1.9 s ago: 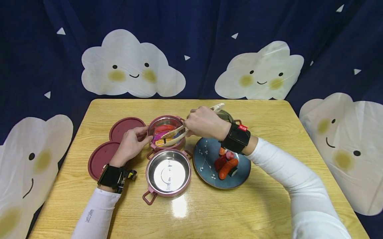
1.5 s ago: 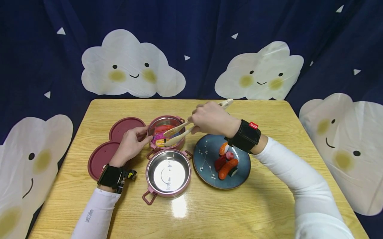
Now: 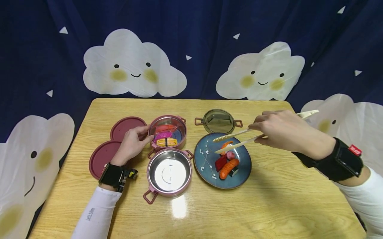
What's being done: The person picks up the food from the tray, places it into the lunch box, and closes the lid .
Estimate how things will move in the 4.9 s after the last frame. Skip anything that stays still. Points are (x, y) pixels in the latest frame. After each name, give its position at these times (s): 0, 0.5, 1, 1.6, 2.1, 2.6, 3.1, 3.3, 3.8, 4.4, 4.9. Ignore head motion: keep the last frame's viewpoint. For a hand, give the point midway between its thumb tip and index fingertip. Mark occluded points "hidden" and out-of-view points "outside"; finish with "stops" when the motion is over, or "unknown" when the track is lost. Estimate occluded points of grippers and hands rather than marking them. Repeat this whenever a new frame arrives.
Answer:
cream kitchen tongs: (254, 133) (268, 142) (270, 149) (267, 150) (267, 150) (269, 150) (269, 146) (264, 143) (250, 136) (233, 122) (221, 117)
small seaweed maki roll: (233, 171) (233, 171) (233, 171) (233, 171) (235, 170) (234, 170) (231, 164) (227, 160) (211, 152) (196, 135) (185, 130)
right hand: (254, 136) (266, 145) (267, 154) (268, 156) (268, 156) (269, 156) (267, 150) (264, 147) (249, 138) (235, 126) (222, 122)

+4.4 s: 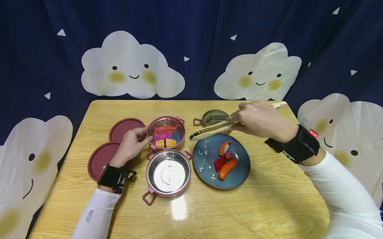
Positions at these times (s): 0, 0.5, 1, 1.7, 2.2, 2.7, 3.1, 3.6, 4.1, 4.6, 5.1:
cream kitchen tongs: (231, 122) (219, 117) (204, 118) (195, 122) (191, 122) (187, 124) stops
small seaweed maki roll: (195, 136) (184, 130) (176, 129) (176, 137) stops
right hand: (233, 127) (221, 123) (209, 120) (201, 123) (200, 120) (198, 119) (195, 120) (195, 120) (197, 120) stops

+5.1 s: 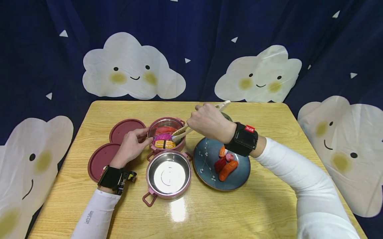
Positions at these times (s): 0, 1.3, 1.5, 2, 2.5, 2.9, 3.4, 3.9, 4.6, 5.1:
cream kitchen tongs: (189, 127) (233, 122) (241, 124) (251, 129) (254, 130) (251, 130) (250, 132) (248, 132) stops
right hand: (200, 122) (237, 125) (243, 127) (252, 134) (255, 134) (253, 135) (251, 136) (251, 138) (245, 136) (247, 138)

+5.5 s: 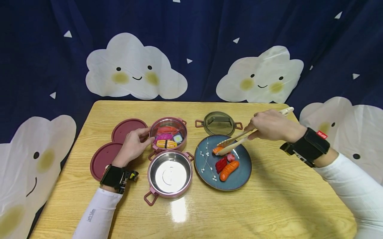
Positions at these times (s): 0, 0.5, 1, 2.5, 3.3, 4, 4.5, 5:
cream kitchen tongs: (248, 133) (249, 133) (250, 131) (230, 134) (210, 142) (197, 150) (193, 153) (191, 154)
orange salmon nigiri: (220, 150) (219, 149) (217, 146) (192, 148) (174, 157) (171, 163) stops
left hand: (154, 133) (154, 131) (150, 134) (157, 160) stops
right hand: (249, 138) (249, 137) (249, 136) (230, 137) (212, 146) (203, 153) (199, 153) (200, 151)

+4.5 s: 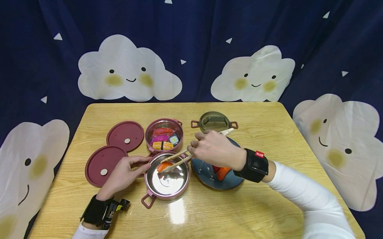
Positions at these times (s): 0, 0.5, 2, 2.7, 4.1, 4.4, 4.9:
cream kitchen tongs: (190, 153) (188, 155) (204, 148) (230, 143) (245, 144) (244, 144) (241, 143)
right hand: (196, 154) (196, 151) (206, 150) (228, 146) (245, 150) (245, 149) (243, 147)

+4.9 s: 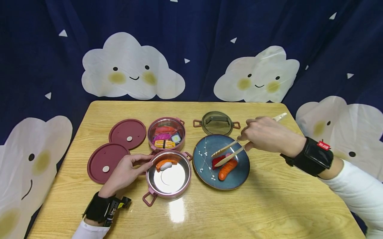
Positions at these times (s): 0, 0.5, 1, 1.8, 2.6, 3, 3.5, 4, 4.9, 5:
cream kitchen tongs: (244, 143) (245, 144) (245, 144) (245, 143) (235, 141) (228, 143) (208, 148) (197, 154) (187, 157) (187, 157)
dark red tuna nigiri: (218, 161) (218, 161) (218, 161) (214, 159) (200, 157) (190, 160) (175, 165) (167, 172) (161, 174) (161, 174)
right hand: (245, 148) (245, 149) (245, 148) (245, 147) (235, 145) (227, 146) (210, 150) (200, 157) (191, 160) (191, 159)

